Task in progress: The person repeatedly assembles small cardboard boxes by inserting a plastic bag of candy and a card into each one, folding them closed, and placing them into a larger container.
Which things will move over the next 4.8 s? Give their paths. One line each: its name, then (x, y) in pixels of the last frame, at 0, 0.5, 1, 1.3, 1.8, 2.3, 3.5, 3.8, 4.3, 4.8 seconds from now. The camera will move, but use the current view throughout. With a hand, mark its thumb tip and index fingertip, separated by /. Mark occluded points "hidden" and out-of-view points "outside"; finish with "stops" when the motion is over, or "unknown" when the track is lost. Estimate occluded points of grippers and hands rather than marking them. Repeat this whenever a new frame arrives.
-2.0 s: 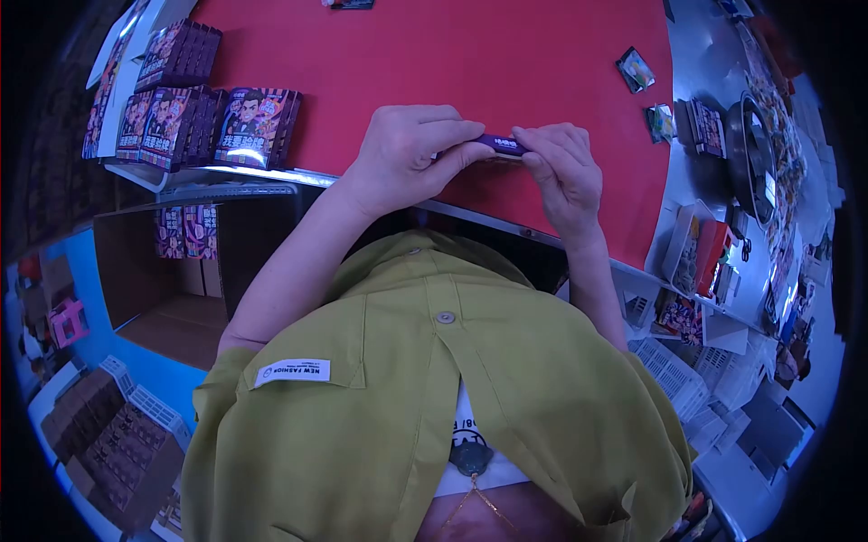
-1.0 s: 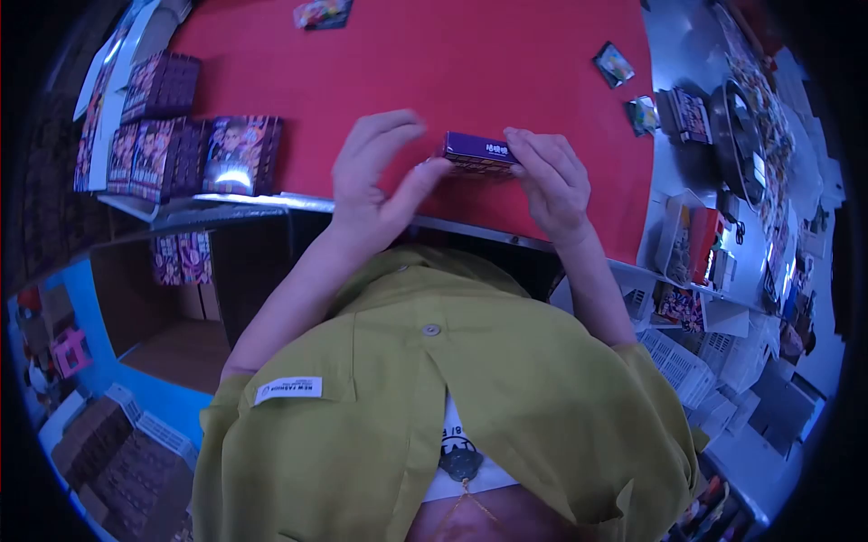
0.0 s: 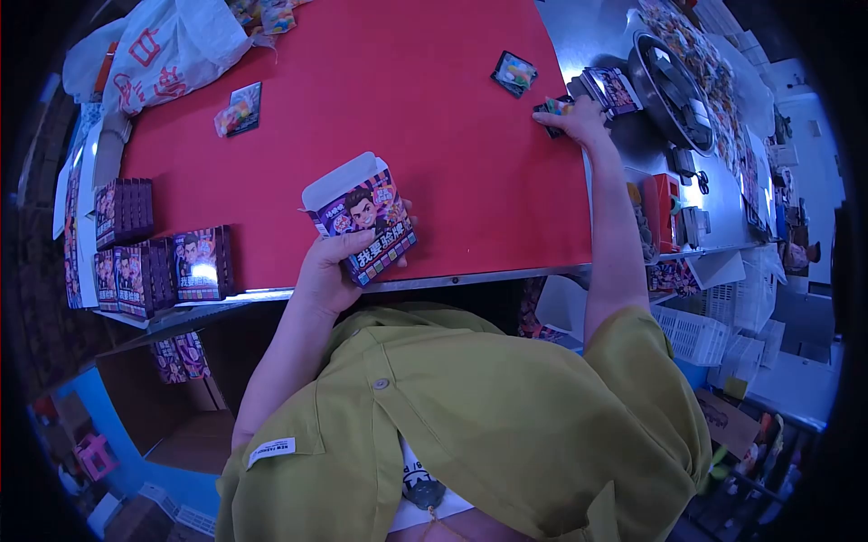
purple printed cardboard box: (362, 224) (386, 245) (377, 255) (366, 256) (363, 257) (337, 266) (349, 247) (352, 243) (363, 246) (365, 246)
black card with candy bag: (556, 115) (459, 137) (398, 161) (386, 182) (370, 198) (344, 212) (359, 217) (368, 220) (386, 224) hidden
left hand: (370, 233)/(385, 191) (384, 225)/(409, 222) (382, 238)/(413, 233) (374, 243)/(407, 227) (365, 246)/(406, 222) (367, 250)/(392, 222) (372, 265)/(385, 208) (326, 235)/(334, 196) (359, 221)/(368, 203) (357, 234)/(367, 208)
right hand: (533, 119)/(575, 103) (440, 146)/(470, 92) (388, 177)/(402, 106) (381, 203)/(378, 152) (383, 191)/(354, 158) (369, 230)/(328, 185) (393, 229)/(372, 218) (403, 230)/(388, 225) (437, 222)/(435, 183) (421, 226)/(411, 203)

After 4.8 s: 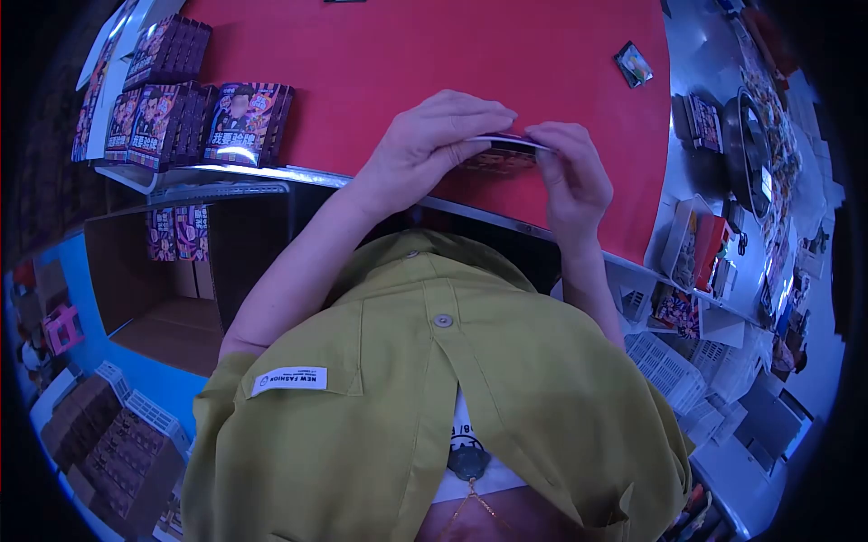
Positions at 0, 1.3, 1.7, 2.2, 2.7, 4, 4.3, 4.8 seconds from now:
purple printed cardboard box: (499, 152) (431, 122) (226, 114) (250, 127) (238, 120) stops
purple printed cardboard box: (705, 122) (705, 122) (705, 122) (720, 128) (722, 126) (472, 178) (472, 152) (476, 120)
left hand: (480, 138)/(501, 116) (419, 112)/(421, 55) (270, 99)/(254, 52) (277, 83)/(269, 80) (295, 56)/(286, 29) (473, 126)/(490, 137) (410, 127)/(388, 114) (432, 94)/(456, 69)
right hand: (540, 160)/(544, 132) (469, 73)/(463, 67) (273, 68)/(276, 70) (693, 116)/(709, 118) (713, 130)/(714, 124) (504, 221)/(505, 163) (512, 159)/(523, 139) (526, 123)/(505, 77)

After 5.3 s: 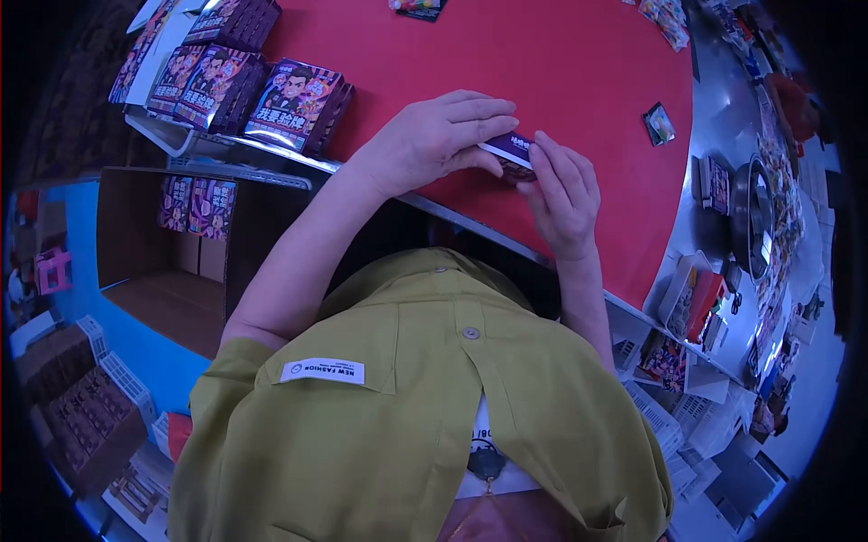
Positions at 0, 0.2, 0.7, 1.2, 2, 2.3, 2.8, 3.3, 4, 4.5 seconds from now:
purple printed cardboard box: (511, 154) (505, 153) (503, 157) (512, 119) (354, 143) (379, 155) (416, 163) (410, 172) (398, 175) (445, 187)
black card with candy bag: (418, 7) (418, 7) (418, 7) (418, 7) (422, 39) (480, 149) (492, 155) (489, 160) (518, 146) (512, 99)
left hand: (494, 151)/(513, 125) (498, 157)/(513, 128) (494, 142)/(504, 127) (432, 82)/(450, 87) (394, 156)/(408, 118) (415, 166)/(428, 136) (442, 172)/(461, 148) (438, 179)/(459, 165) (430, 167)/(455, 163) (464, 169)/(499, 187)
right hand: (530, 172)/(533, 148) (525, 169)/(527, 147) (527, 163)/(530, 143) (548, 152)/(561, 142) (412, 57)/(426, 20) (464, 169)/(484, 127) (490, 182)/(510, 156) (498, 172)/(508, 138) (516, 146)/(530, 130) (513, 111)/(524, 84)

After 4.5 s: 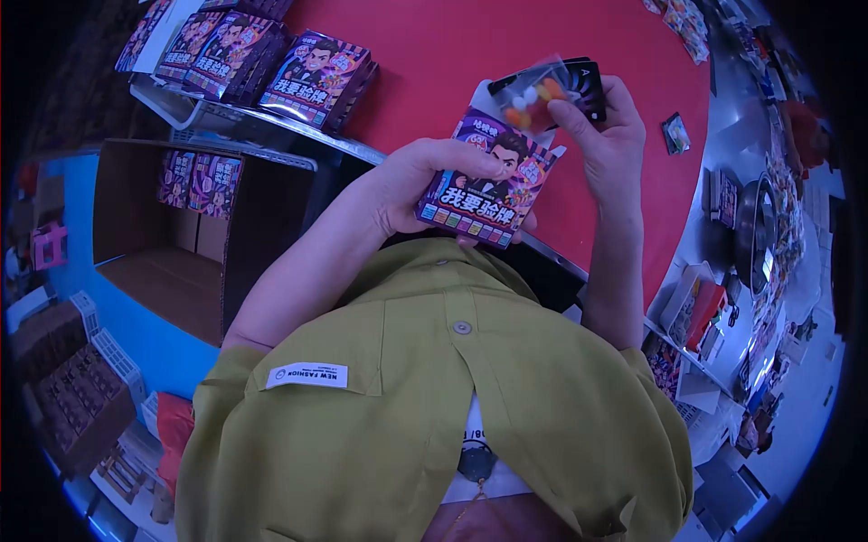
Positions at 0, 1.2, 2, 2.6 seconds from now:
purple printed cardboard box: (488, 176) (528, 146) (528, 153) (523, 154)
left hand: (503, 160)/(531, 182) (499, 119)/(523, 116) (507, 135)/(532, 127) (510, 136)/(528, 115)
right hand: (551, 107)/(563, 81) (591, 162)/(592, 128) (527, 148)/(532, 117) (550, 160)/(551, 137)

